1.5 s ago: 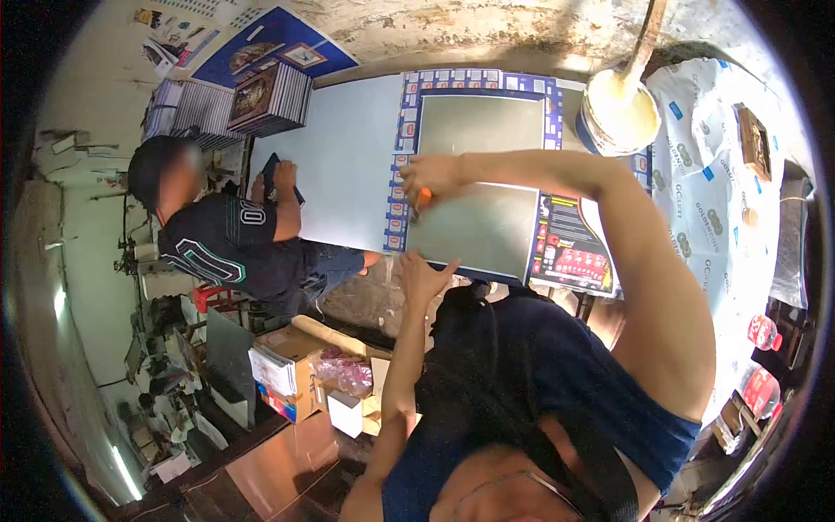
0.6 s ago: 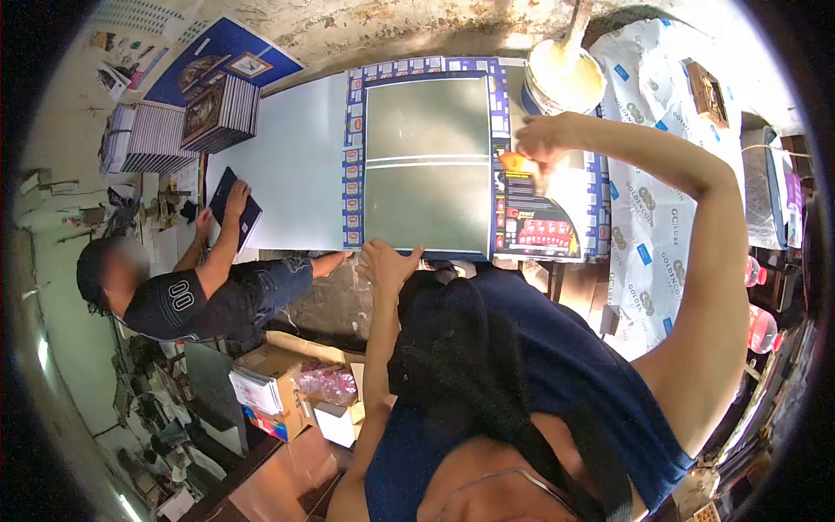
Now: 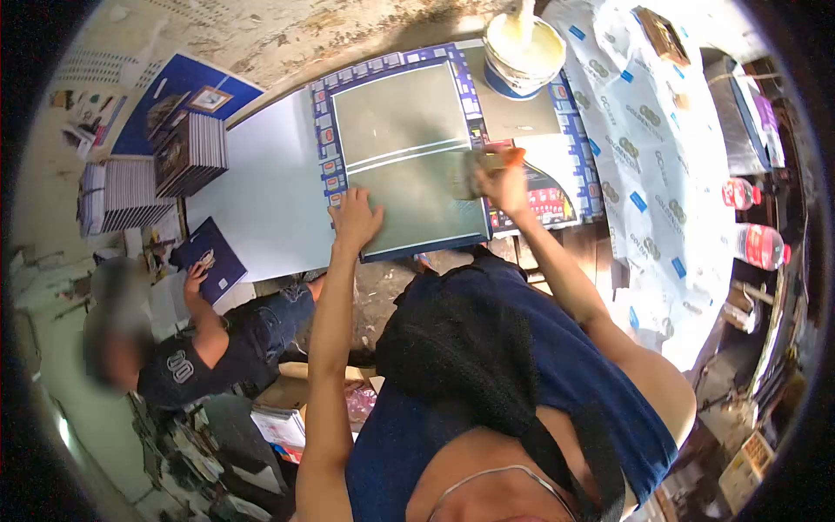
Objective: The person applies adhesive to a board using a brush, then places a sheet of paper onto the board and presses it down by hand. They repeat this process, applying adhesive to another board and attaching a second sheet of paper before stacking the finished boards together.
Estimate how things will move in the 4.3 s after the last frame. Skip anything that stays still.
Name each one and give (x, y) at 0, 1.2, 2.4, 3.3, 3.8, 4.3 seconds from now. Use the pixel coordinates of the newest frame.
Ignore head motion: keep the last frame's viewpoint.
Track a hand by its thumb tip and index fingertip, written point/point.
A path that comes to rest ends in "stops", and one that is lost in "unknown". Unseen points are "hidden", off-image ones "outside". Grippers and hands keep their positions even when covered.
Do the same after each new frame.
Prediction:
wide brush with orange-tipped handle: (483, 167) (559, 328) (572, 319) (577, 325) (579, 330) (563, 364)
grey book cover board with blue edges: (407, 157) (388, 162) (361, 191) (381, 210) (386, 176) (378, 174)
left hand: (377, 210)/(366, 195) (340, 164)/(333, 169) (286, 150)/(303, 145) (371, 279)/(368, 278) (327, 160)/(315, 174) (344, 167)/(297, 162)
right hand: (478, 167)/(487, 147) (563, 326)/(587, 325) (570, 311)/(592, 303) (580, 321)/(597, 314) (582, 327)/(603, 322) (566, 358)/(585, 358)

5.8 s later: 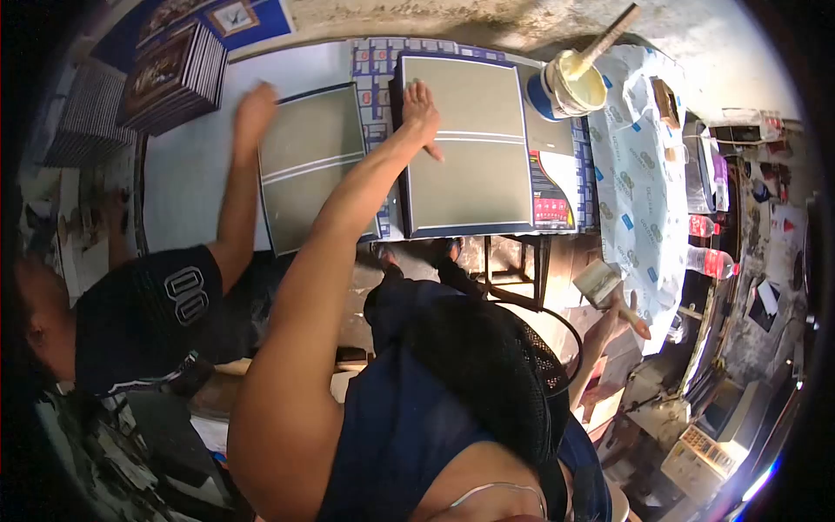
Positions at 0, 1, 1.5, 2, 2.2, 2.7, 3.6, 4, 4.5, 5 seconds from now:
wide brush with orange-tipped handle: (611, 296) (619, 76) (612, 70) (602, 69) (608, 61) (543, 45) (582, 73) (512, 89) (527, 146) (537, 190)
left hand: (435, 159)/(426, 86) (390, 286)/(368, 286) (400, 338)/(393, 344) (406, 335)/(401, 340) (415, 342)/(410, 346) (447, 228)/(423, 210) (442, 237)/(434, 187) (445, 238)/(425, 199) stops
right hand: (619, 290)/(634, 288) (622, 74)/(622, 77) (613, 64)/(612, 73) (602, 49)/(602, 69) (601, 49)/(607, 68) (544, 49)/(531, 33) (582, 68)/(585, 65) (510, 79)/(518, 83) (523, 133)/(528, 142) (527, 181)/(534, 189)

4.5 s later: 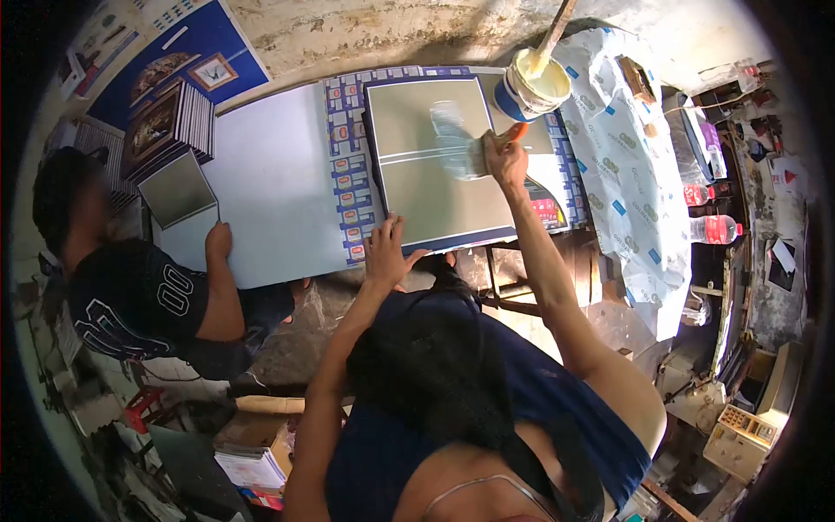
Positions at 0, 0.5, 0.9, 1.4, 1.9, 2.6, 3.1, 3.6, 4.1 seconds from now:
wide brush with orange-tipped handle: (491, 149) (506, 189) (505, 211) (608, 211) (509, 146) (474, 67) (477, 48) (430, 37) (382, 78)
left hand: (426, 252)/(401, 218) (424, 251)/(402, 217) (428, 252)/(402, 219) (433, 246)/(409, 216) (440, 265)/(433, 237) (446, 268)/(430, 238) stops
right hand: (483, 138)/(492, 145) (493, 182)/(503, 189) (495, 205)/(504, 207) (608, 198)/(610, 202) (501, 152)/(506, 142) (471, 69)/(472, 64) (468, 55)/(468, 51) (422, 54)/(425, 49) (380, 83)/(381, 75)

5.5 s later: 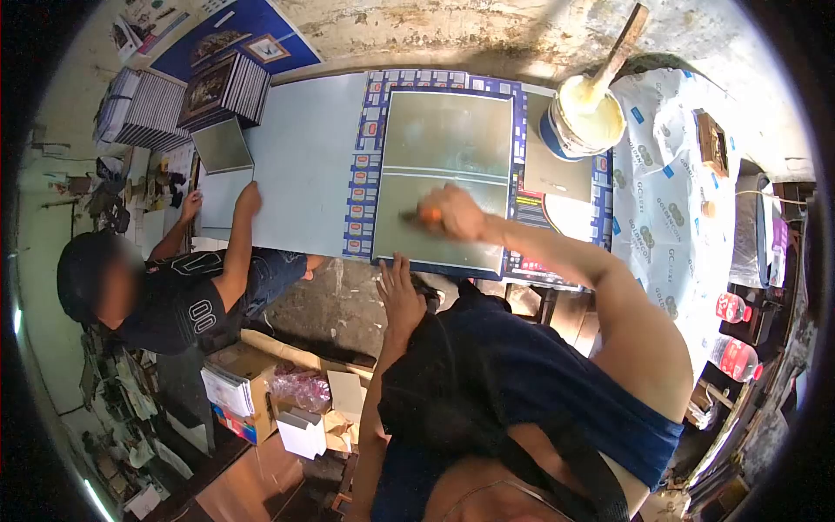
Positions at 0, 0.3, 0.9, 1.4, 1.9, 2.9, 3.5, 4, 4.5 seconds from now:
wide brush with orange-tipped handle: (424, 217) (491, 118) (525, 125) (517, 66) (435, 83) (378, 170) (397, 117) (448, 115) (417, 146)
left hand: (414, 295)/(403, 258) (415, 294)/(403, 258) (414, 294)/(404, 259) (416, 295)/(405, 258) (414, 293)/(403, 258) (420, 296)/(403, 257) (413, 295)/(403, 259) (415, 296)/(393, 260) (432, 281)/(396, 259)
right hand: (431, 218)/(423, 208) (487, 133)/(480, 122) (515, 139)/(523, 131) (502, 73)/(507, 70) (431, 81)/(438, 74) (373, 169)/(379, 155) (399, 129)/(400, 125) (443, 130)/(442, 123) (409, 165)/(417, 150)

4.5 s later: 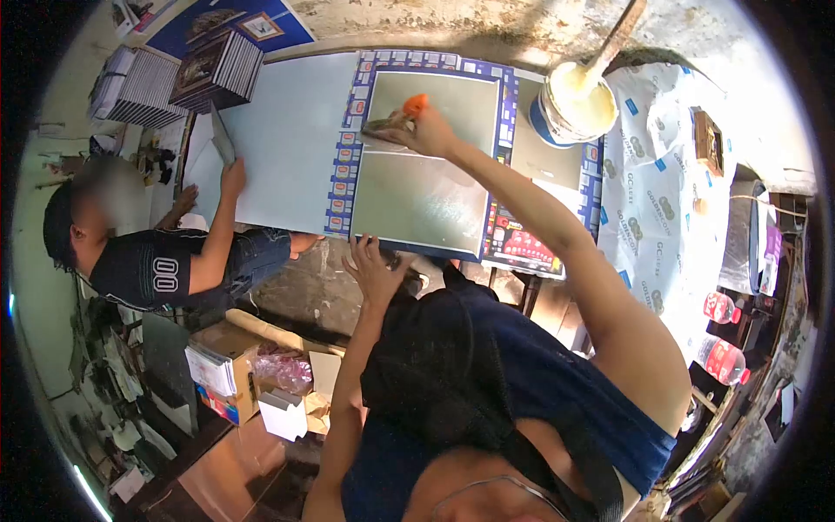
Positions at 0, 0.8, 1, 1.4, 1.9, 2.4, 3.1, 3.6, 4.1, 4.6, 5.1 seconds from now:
wide brush with orange-tipped handle: (398, 121) (486, 137) (522, 141) (507, 254) (533, 280) (525, 432) (340, 182) (341, 191) (349, 208) (341, 262) (353, 229)
left hand: (410, 259)/(374, 235) (408, 257)/(372, 236) (409, 259)/(373, 237) (401, 268)/(373, 239) (502, 180)/(497, 158) (515, 142)/(502, 119) (429, 85)/(416, 83) (428, 89)/(421, 82) (425, 99)/(418, 91) (429, 99)/(423, 94) (431, 102)/(431, 92)
right hand: (389, 139)/(398, 125) (478, 149)/(480, 136) (509, 154)/(509, 145) (507, 263)/(509, 252) (519, 283)/(533, 275) (524, 445)/(537, 429) (351, 181)/(346, 170) (349, 187)/(343, 176) (352, 213)/(349, 194) (347, 273)/(338, 253) (359, 235)/(353, 215)

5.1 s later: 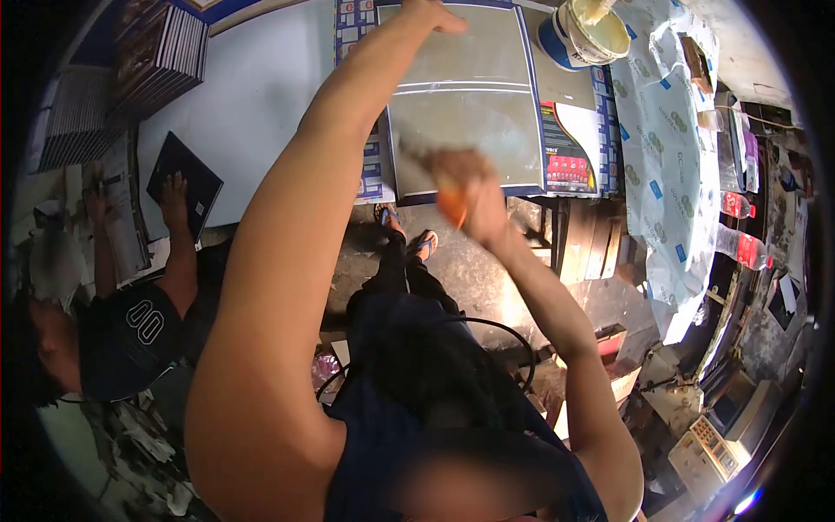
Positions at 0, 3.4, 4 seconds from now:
wide brush with orange-tipped handle: (437, 176) (445, 252) (479, 192)
left hand: (463, 27)/(451, 20) (444, 28)/(436, 23) (415, 224)/(413, 189)
right hand: (445, 183)/(434, 158) (466, 261)/(454, 250) (479, 188)/(489, 197)

